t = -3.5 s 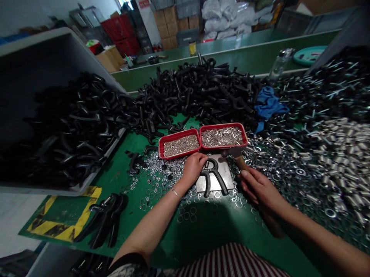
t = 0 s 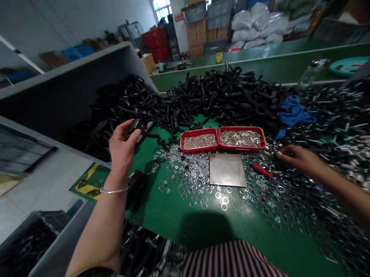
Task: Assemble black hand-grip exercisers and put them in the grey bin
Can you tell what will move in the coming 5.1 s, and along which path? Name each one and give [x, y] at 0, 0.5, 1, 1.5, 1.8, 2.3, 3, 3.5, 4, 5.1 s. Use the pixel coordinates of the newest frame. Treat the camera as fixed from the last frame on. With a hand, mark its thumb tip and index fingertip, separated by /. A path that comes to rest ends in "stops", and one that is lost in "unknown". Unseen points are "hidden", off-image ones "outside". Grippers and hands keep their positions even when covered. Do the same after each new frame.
wooden-handled hammer: [343, 176] [353, 181] stops
black grip handle with spring socket: [134, 128] [178, 168] [177, 170] [194, 162] [222, 164] [224, 170] [223, 163] [230, 176] [222, 166] [230, 170]
silver coil spring: [276, 154] [269, 155] [227, 166] [231, 167] [240, 166] [237, 166] [245, 158] [238, 168] [220, 149] [231, 164]
left hand: [140, 131]/[134, 121] [177, 168]/[182, 165] [173, 167]/[176, 168] [204, 160]/[202, 158] [233, 162]/[230, 161] [238, 166]/[235, 166] [229, 164]/[225, 157] [243, 173]/[242, 174] [226, 152]/[226, 155] [239, 167]/[238, 169]
right hand: [277, 156]/[279, 155] [269, 159]/[269, 155] [229, 168]/[230, 167] [235, 167]/[233, 165] [244, 164]/[243, 165] [242, 163]/[242, 166] [244, 158]/[244, 156] [237, 161]/[235, 163] [282, 160]/[284, 165] [238, 169]/[231, 176]

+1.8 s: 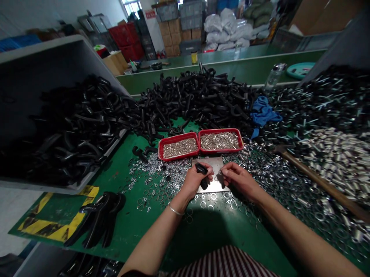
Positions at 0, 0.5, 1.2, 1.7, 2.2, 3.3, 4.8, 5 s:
black grip handle with spring socket: [202, 172] [205, 178] [203, 170] [211, 186] [202, 175] [210, 178] [212, 183] [212, 185]
silver coil spring: [220, 172] [217, 173] [224, 163] [218, 175] [199, 157] [210, 172] [201, 168] [203, 167]
left hand: [213, 169]/[210, 167] [217, 173]/[216, 171] [209, 171]/[206, 163] [222, 182]/[222, 181] [205, 159]/[205, 162] [219, 174]/[218, 177] [214, 167]/[213, 166] [213, 167]/[213, 170]
right hand: [223, 170]/[223, 171] [221, 170]/[222, 172] [222, 164]/[223, 161] [216, 168]/[215, 170] [257, 159]/[259, 163] [218, 177]/[212, 185] [220, 172]/[220, 166] [221, 179]/[218, 173]

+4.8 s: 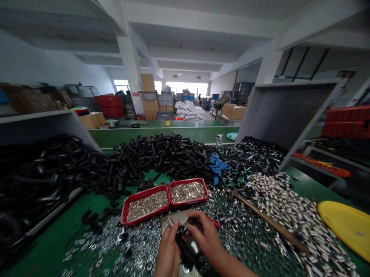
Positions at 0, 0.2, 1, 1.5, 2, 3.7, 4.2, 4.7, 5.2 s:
wooden-handled hammer: [266, 219] [266, 219] [266, 219] [266, 219] [266, 219] [266, 219] [254, 219] [242, 220] [229, 222]
black grip handle with spring socket: [181, 240] [182, 241] [176, 229] [177, 230] [179, 230] [179, 229] [175, 231] [178, 229] [179, 229]
silver coil spring: [171, 222] [173, 220] [172, 220] [172, 224] [173, 221] [185, 217] [186, 222] stops
left hand: [182, 219]/[182, 218] [181, 219]/[182, 223] [178, 220]/[179, 222] [179, 221]/[179, 223] [179, 219]/[180, 222] [187, 219]/[185, 219] [179, 191]/[180, 193] [181, 211]/[181, 210] [178, 218]/[177, 220]
right hand: [188, 224]/[187, 216] [189, 233]/[186, 225] [185, 219]/[186, 250] [184, 220]/[183, 246] [182, 228]/[186, 234] [209, 229]/[206, 231] unknown

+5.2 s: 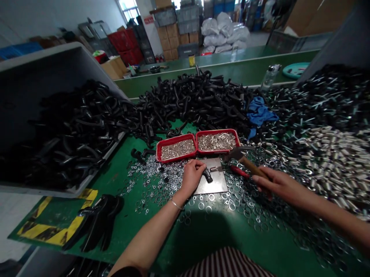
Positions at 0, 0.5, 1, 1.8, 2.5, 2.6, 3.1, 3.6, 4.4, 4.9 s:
wooden-handled hammer: [263, 177] [244, 176] [262, 184] [258, 186] stops
black grip handle with spring socket: [206, 174] [206, 176] [198, 179] [207, 180] [207, 179] [208, 179] [215, 195] [217, 199] [215, 200] [208, 185]
black hooked grip handle: hidden hidden hidden hidden [174, 120] [167, 114] [202, 189] [205, 193] [203, 192] [199, 175]
silver coil spring: [213, 169] [215, 170] [204, 167] [210, 162] [212, 161] [211, 160] [214, 171] stops
left hand: [205, 166]/[204, 167] [211, 185]/[204, 164] [208, 183]/[195, 170] [176, 133]/[179, 133] [173, 122]/[174, 120] [171, 117]/[168, 114] [207, 170]/[206, 176] [211, 174]/[211, 181] [220, 198]/[214, 179] [208, 145]/[207, 146]
right hand: [254, 178]/[256, 181] [233, 177]/[233, 177] [231, 170]/[225, 168] [210, 162]/[210, 165] [212, 161]/[212, 163] [212, 161]/[212, 164] [215, 170]/[218, 175] [215, 175]/[218, 180] [211, 183]/[210, 184] [217, 144]/[218, 144]

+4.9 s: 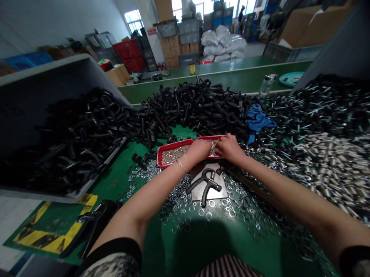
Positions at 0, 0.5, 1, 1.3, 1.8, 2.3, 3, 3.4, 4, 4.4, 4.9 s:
wooden-handled hammer: [254, 189] [254, 189] [254, 189] [254, 189] [254, 186] [254, 183] [248, 184] [253, 185] [301, 191] stops
black grip handle with spring socket: [208, 190] [208, 190] [208, 190] [208, 190] [208, 190] [209, 190] [209, 189] [210, 188] [200, 189] stops
black hooked grip handle: [199, 180] [199, 180] [199, 180] [199, 180] [199, 180] [206, 175] [205, 178] [207, 176] [213, 188] stops
red screwdriver: [241, 160] [241, 160] [241, 160] [241, 160] [241, 160] [241, 160] [241, 160] [241, 160] [241, 160] [249, 156] [219, 166]
left hand: [208, 150]/[207, 151] [209, 145]/[207, 147] [211, 148]/[209, 147] [211, 148]/[209, 148] [204, 168]/[204, 169] [205, 176]/[204, 177] [208, 190]/[199, 169] [209, 189]/[203, 169] [206, 188]/[201, 176] [204, 192]/[200, 178] [205, 192]/[200, 178]
right hand: [216, 149]/[218, 149] [213, 145]/[214, 147] [220, 167]/[217, 168] [215, 168]/[217, 170] [213, 168]/[213, 172] [237, 178]/[241, 178] [228, 181]/[229, 182] [233, 181]/[236, 185] [255, 168]/[238, 160] [249, 162]/[247, 152] [212, 168]/[216, 162]

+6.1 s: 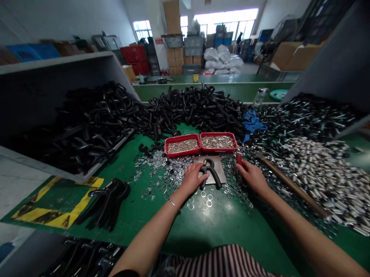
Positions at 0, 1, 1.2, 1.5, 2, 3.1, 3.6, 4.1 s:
left hand: [208, 175]/[205, 165] [180, 145]/[179, 146] [179, 144]/[180, 144] stops
right hand: [236, 164]/[238, 166] [191, 142]/[192, 143] [190, 142]/[191, 143] [190, 141]/[189, 142] [190, 140]/[189, 143] [209, 166]/[208, 168] stops

